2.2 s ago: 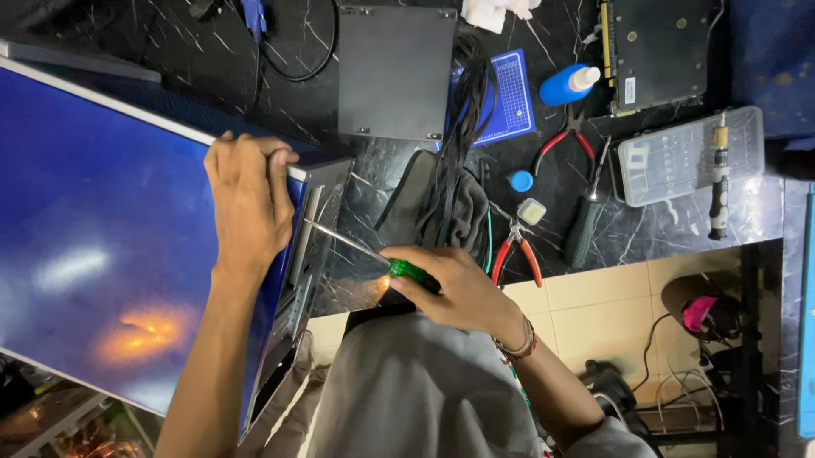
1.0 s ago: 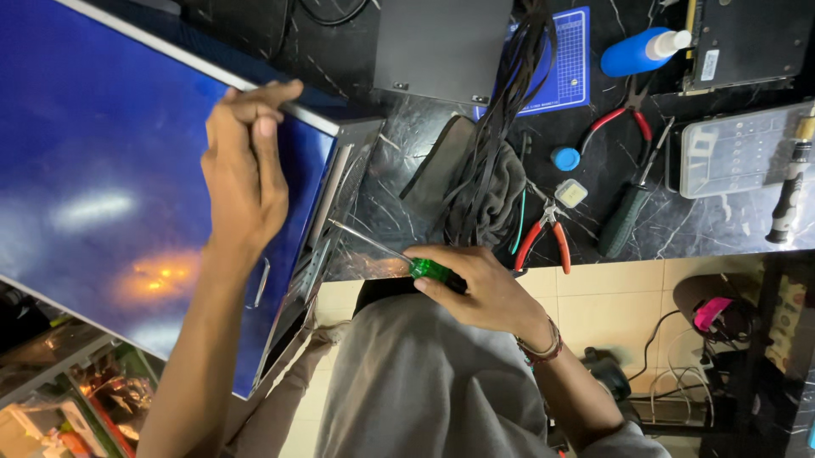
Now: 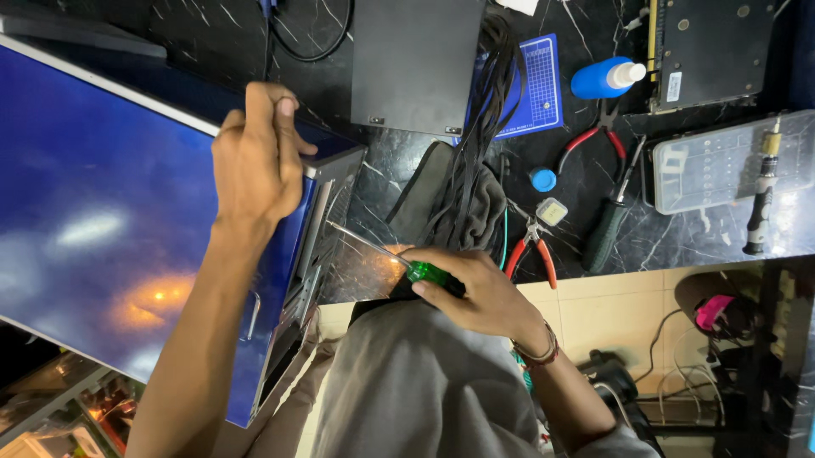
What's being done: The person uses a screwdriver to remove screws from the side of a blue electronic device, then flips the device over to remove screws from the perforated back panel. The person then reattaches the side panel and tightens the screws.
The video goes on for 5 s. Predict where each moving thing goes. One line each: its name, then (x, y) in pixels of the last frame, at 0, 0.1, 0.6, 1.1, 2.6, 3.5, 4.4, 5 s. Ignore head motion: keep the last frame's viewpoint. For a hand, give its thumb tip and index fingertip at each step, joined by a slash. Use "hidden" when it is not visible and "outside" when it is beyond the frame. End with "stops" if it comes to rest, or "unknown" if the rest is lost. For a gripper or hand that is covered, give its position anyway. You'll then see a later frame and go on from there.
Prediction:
green-handled screwdriver: (414, 270) (411, 268) (400, 267) (397, 268) (398, 270) (399, 266) (408, 254) (407, 258)
right hand: (415, 286)/(401, 257) (416, 283)/(394, 257) (401, 284)/(378, 256) (400, 283)/(379, 261) (395, 309)/(403, 263) (380, 303)/(409, 258) (401, 274)/(422, 256) (412, 268)/(415, 256)

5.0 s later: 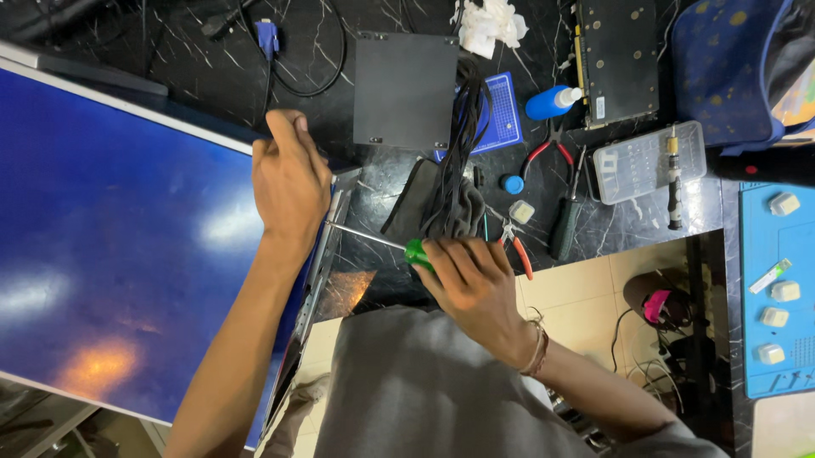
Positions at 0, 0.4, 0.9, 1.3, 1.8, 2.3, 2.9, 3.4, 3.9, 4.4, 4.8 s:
right hand: (416, 261)/(421, 246) (411, 280)/(417, 270) (407, 276)/(427, 252) (405, 272)/(428, 254) (409, 261)/(423, 272) (416, 242)/(442, 273) (399, 262)/(418, 269) (416, 245)/(410, 250) (399, 245)/(423, 267) (415, 253)/(422, 252) (413, 257)/(417, 255)

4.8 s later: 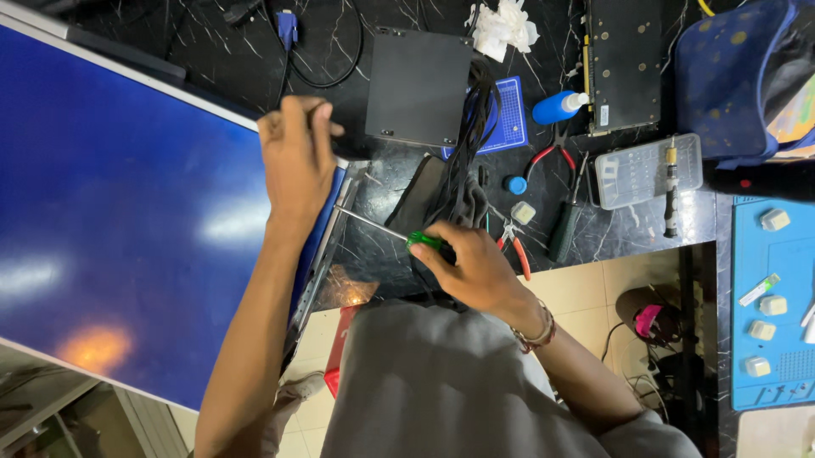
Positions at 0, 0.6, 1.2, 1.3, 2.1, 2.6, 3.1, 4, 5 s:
green-handled screwdriver: (414, 239) (445, 258) (399, 328) (394, 340) (350, 424) (364, 435) (361, 440) (342, 443) (346, 438)
left hand: (325, 109)/(323, 114) (331, 252)/(326, 245) (317, 313)/(306, 307) (314, 320)/(303, 313) (280, 390)/(281, 383) (294, 408)/(297, 400) (214, 414)/(181, 409) (255, 409)/(234, 378) (259, 386)/(274, 381)
right hand: (417, 251)/(421, 249) (453, 268)/(452, 262) (405, 340)/(406, 324) (395, 355)/(400, 334) (353, 431)/(352, 429) (366, 446)/(368, 431) (362, 449)/(362, 432) (343, 451)/(345, 438) (347, 447)/(352, 433)

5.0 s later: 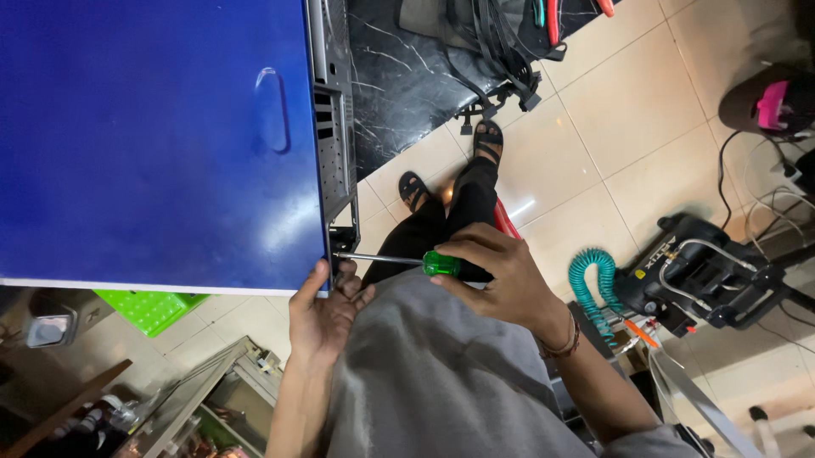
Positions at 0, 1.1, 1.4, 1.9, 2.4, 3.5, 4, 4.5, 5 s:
green-handled screwdriver: (430, 263) (423, 262) (422, 260) (420, 266) (420, 249) (426, 257) (425, 259) (428, 257) (433, 250)
left hand: (320, 266)/(338, 265) (326, 269)/(335, 274) (328, 269)/(334, 272) (332, 266)/(337, 269) (333, 263)/(344, 265) (337, 262)/(349, 265) (340, 263)/(349, 267) stops
right hand: (435, 274)/(436, 255) (429, 269)/(427, 253) (429, 268)/(425, 252) (423, 272)/(425, 260) (425, 260)/(421, 239) (436, 238)/(458, 276) (435, 259)/(438, 247) (450, 260)/(443, 247) (470, 248)/(472, 254)

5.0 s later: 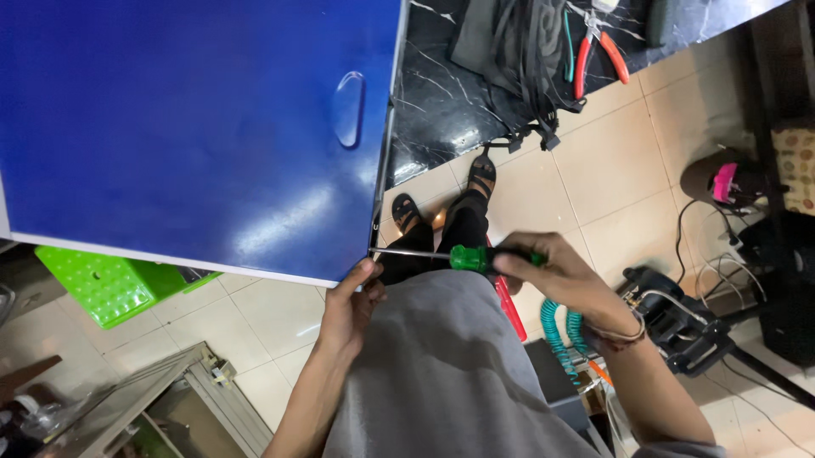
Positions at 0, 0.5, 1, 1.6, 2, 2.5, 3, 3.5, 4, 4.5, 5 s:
green-handled screwdriver: (461, 257) (460, 261) (461, 260) (461, 251) (461, 259) (458, 266) (456, 266) (455, 260) (510, 233) (494, 239) (456, 211)
left hand: (370, 263)/(371, 265) (371, 262)/(369, 264) (373, 262)/(368, 264) (374, 261)/(370, 263) (374, 261)/(371, 264) (372, 262)/(371, 264) (370, 259)/(369, 263) (370, 258)/(371, 262) (379, 265)/(356, 271) (305, 153)/(325, 194) (408, 211)/(405, 149)
right hand: (498, 259)/(496, 266) (495, 249)/(502, 286) (482, 284)/(505, 263) (489, 243)/(488, 250) (479, 270)/(494, 252) (471, 281)/(471, 266) (467, 292)/(473, 252) (461, 277)/(461, 255) (509, 259)/(510, 241) (490, 265)/(494, 255) (447, 240)/(438, 229)

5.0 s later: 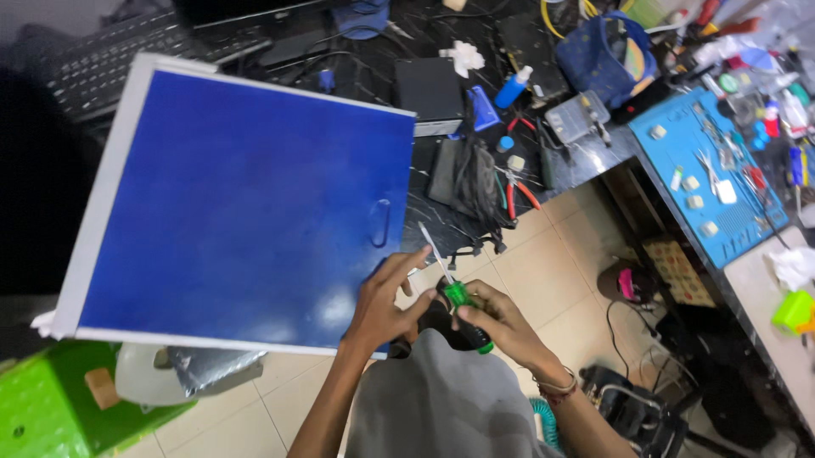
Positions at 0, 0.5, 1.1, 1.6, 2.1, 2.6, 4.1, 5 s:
green-handled screwdriver: (456, 293) (498, 270) (536, 192) (534, 167) stops
blue computer case: (242, 210) (242, 210) (242, 210) (242, 210) (242, 210) (244, 220) (261, 155) (214, 139)
left hand: (429, 289)/(429, 247) (497, 279)/(501, 256) (557, 201)/(539, 180) (554, 189)/(537, 169) (466, 177)/(468, 166) (252, 248)/(232, 236) (245, 291)/(194, 275) (233, 251)/(184, 221)
right hand: (457, 308)/(448, 303) (501, 302)/(492, 274) (540, 211)/(539, 197) (542, 205)/(536, 173) (471, 206)/(463, 193) (413, 167)/(418, 170) (452, 217)/(460, 203) (432, 299)/(403, 282)

